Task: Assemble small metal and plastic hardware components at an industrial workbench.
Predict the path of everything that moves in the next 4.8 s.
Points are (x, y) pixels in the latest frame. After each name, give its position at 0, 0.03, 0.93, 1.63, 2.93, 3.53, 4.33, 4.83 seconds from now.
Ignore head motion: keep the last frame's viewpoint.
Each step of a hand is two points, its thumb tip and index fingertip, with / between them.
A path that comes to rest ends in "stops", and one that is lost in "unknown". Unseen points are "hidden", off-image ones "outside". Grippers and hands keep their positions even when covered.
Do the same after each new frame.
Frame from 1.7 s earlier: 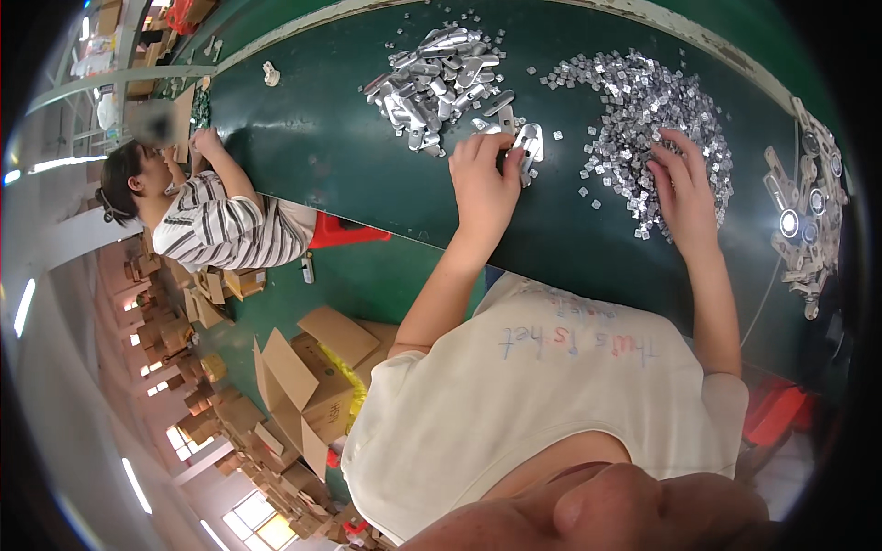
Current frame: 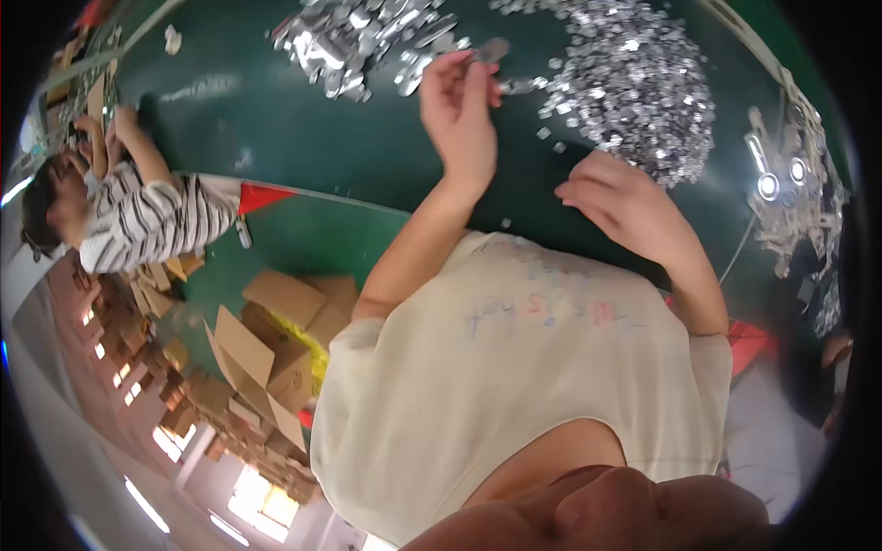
silver oblong cover plate: (488, 52) (491, 54) (527, 82) (606, 149) (598, 149) (580, 126) (627, 139) (567, 104)
small square silver button: hidden hidden (607, 149) (645, 171) hidden hidden hidden hidden
left hand: (487, 65)/(478, 51) (482, 68)/(472, 55) (515, 94)/(512, 72) (592, 143)/(599, 121) (576, 160)/(589, 119) (564, 138)/(573, 104) (611, 150)/(623, 123) (558, 118)/(563, 94)
right hand: (588, 192)/(582, 184) (574, 211)/(566, 202) (618, 158)/(607, 134) (655, 184)/(657, 171) (797, 427)/(817, 387) unknown

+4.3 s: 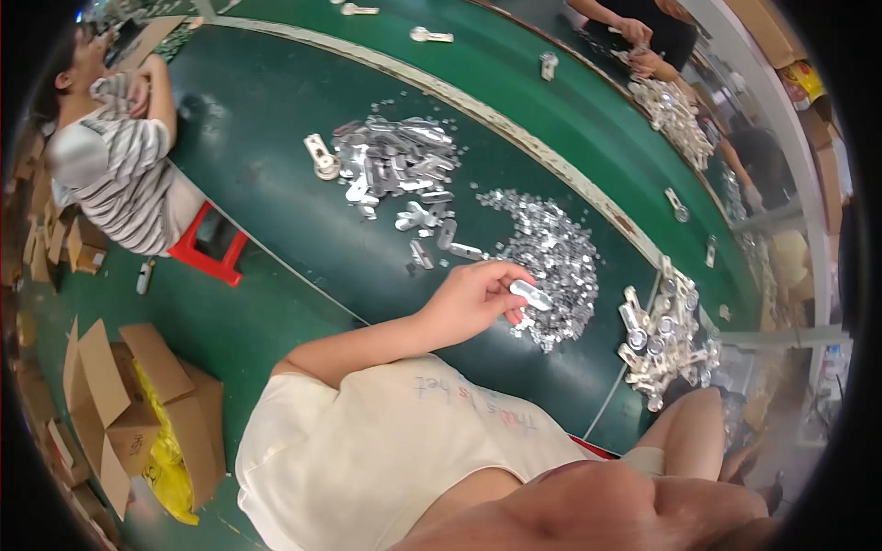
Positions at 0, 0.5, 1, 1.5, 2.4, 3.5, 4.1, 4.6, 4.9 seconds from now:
silver oblong cover plate: (531, 295) (491, 278) (486, 284) (482, 271) (531, 279) hidden hidden hidden hidden
white plastic lamp housing: (321, 156) (321, 156) (321, 156) (457, 171) (551, 270) (501, 275) hidden hidden hidden
left hand: (520, 301)/(530, 286) (482, 286)/(489, 271) (486, 293)/(494, 277) (475, 280)/(481, 266) (510, 288)/(521, 261) (481, 278)/(480, 267) (444, 242)/(441, 228) (471, 237)/(465, 228) (475, 238)/(481, 235)
right hand: (763, 498)/(727, 527) (580, 192)/(573, 178) (311, 210)/(300, 191) (486, 175)/(465, 159) (541, 296)/(555, 269) (497, 290)/(509, 275) (537, 250)/(539, 225) (544, 243)/(542, 233) (536, 242)/(531, 232)

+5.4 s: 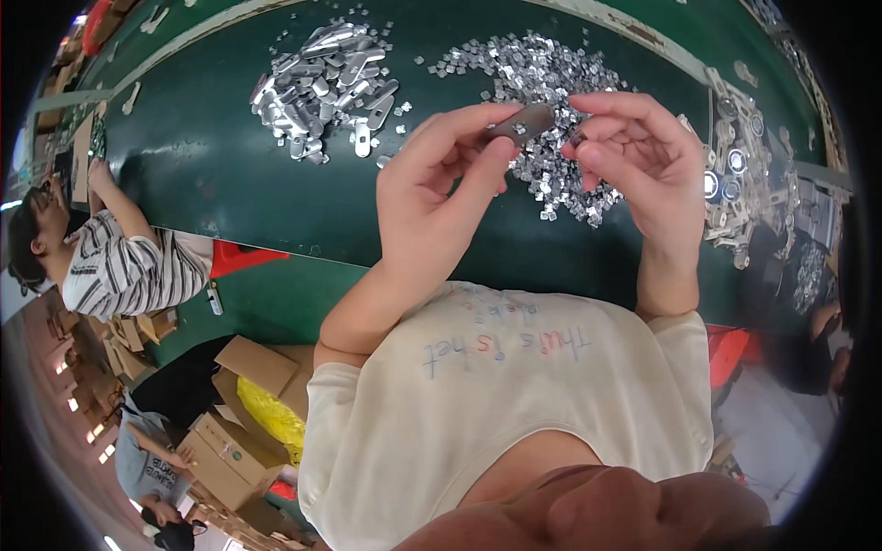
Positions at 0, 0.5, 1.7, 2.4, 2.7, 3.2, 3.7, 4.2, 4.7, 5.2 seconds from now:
silver oblong cover plate: (518, 127) (530, 130) (469, 86) (481, 93) (499, 124) (546, 147) hidden hidden hidden hidden
white plastic lamp housing: hidden hidden outside outside (575, 117) (563, 136) (548, 142) outside hidden hidden
left hand: (504, 153)/(500, 106) (524, 159)/(515, 115) (467, 100)/(457, 79) (473, 113)/(471, 84) (508, 139)/(509, 102) (522, 165)/(528, 123) (508, 138)/(503, 122) (461, 51)/(402, 8) outside outside
right hand: (587, 154)/(577, 100) (597, 148)/(596, 122) outside (577, 3)/outside (581, 147)/(583, 101) (574, 172)/(568, 124) (547, 157)/(558, 133) (508, 2)/(519, 5) (572, 107)/(574, 79) (590, 144)/(592, 135)

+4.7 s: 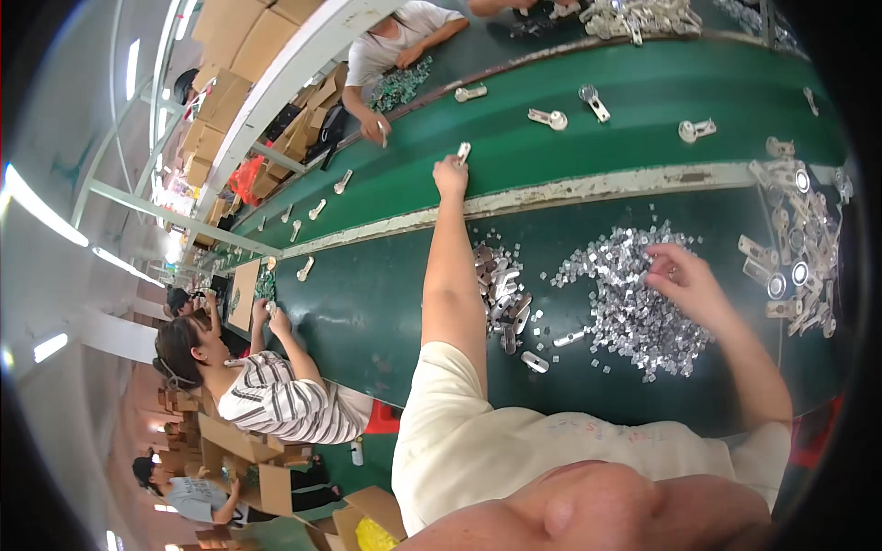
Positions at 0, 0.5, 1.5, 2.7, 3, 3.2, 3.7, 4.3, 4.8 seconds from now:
silver oblong cover plate: hidden hidden (593, 314) (592, 318) (577, 326) (579, 315) (598, 319) (611, 335) hidden
white plastic lamp housing: hidden hidden hidden (631, 130) (614, 134) (608, 186) (632, 281) (619, 334) (617, 323)
left hand: (468, 163)/(458, 154) (469, 163)/(450, 155) (590, 319)/(595, 299) (588, 331)/(584, 309) (574, 339)/(569, 317) (574, 331)/(571, 309) (591, 334)/(589, 308) (601, 355)/(599, 322) (591, 328)/(584, 315)
right hand: (652, 281)/(650, 256) (674, 304)/(674, 296) (636, 330)/(626, 315) (610, 153)/(617, 121) (610, 144)/(607, 129) (634, 167)/(621, 163) (642, 307)/(633, 271) (629, 343)/(623, 314) (617, 330)/(622, 311)

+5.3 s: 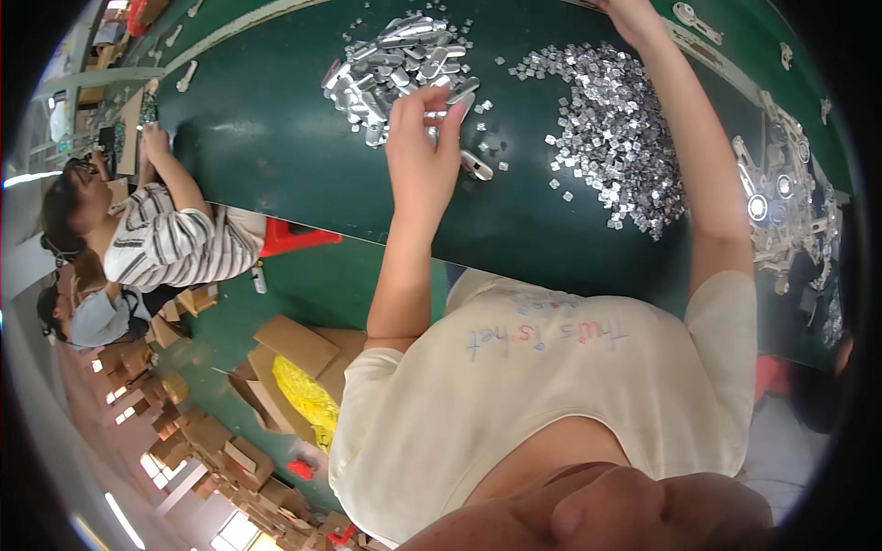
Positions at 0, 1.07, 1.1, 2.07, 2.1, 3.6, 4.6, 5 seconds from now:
silver oblong cover plate: hidden (518, 130) (521, 128) (563, 123) (560, 121) (546, 169) (467, 135) (455, 149)
white plastic lamp housing: hidden hidden hidden hidden hidden (621, 82) (693, 93) (693, 93)
left hand: (461, 111)/(445, 91) (512, 141)/(518, 118) (520, 144)/(526, 117) (560, 140)/(552, 105) (554, 138)/(545, 105) (522, 136)/(520, 123) (473, 141)/(466, 119) (460, 149)/(454, 135)
right hand: outside (588, 129)/(580, 112) (599, 129)/(590, 111) (583, 121)/(575, 89) (580, 116)/(569, 82) (635, 98)/(635, 70) (533, 257)/(525, 248) (522, 254)/(518, 243)

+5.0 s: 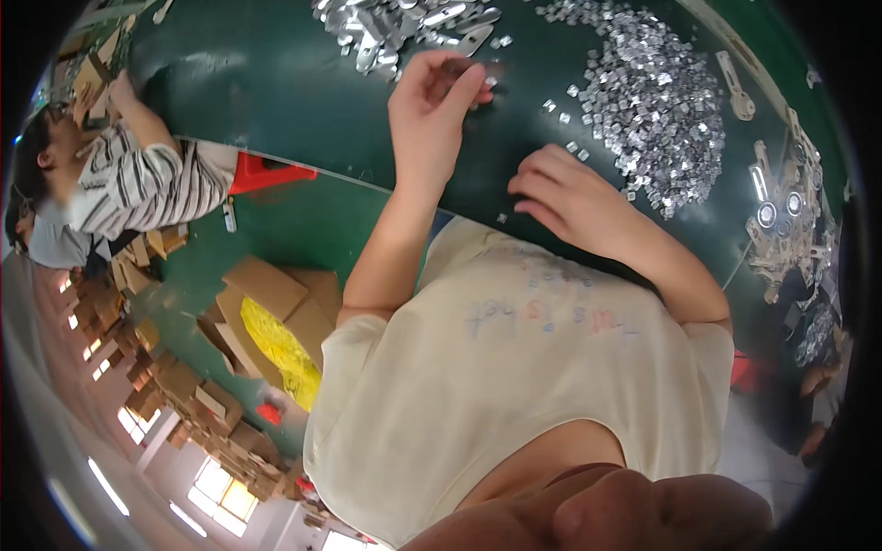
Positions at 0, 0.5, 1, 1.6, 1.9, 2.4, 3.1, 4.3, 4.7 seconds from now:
silver oblong cover plate: (471, 72) (514, 79) (623, 139) (639, 143) (618, 132) (636, 118) (647, 143) hidden hidden
white plastic lamp housing: (735, 85) (735, 85) (735, 85) (735, 85) (736, 92) (693, 137) (648, 152) hidden hidden
silver oblong cover plate: hidden hidden hidden hidden hidden hidden hidden (478, 15) (602, 54)
left hand: (476, 74)/(471, 59) (501, 84)/(501, 59) (611, 154)/(611, 110) (621, 155)/(626, 118) (600, 144)/(600, 106) (617, 135)/(620, 93) (626, 148)/(627, 110) (487, 33)/(479, 9) (591, 56)/(592, 30)
right hand: (528, 207)/(525, 193) (559, 185)/(549, 169) (673, 161)/(673, 139) (697, 186)/(703, 161) (740, 114)/(757, 100) (700, 158)/(713, 108) (655, 177)/(669, 131) (646, 121)/(651, 93) (676, 97)/(674, 86)

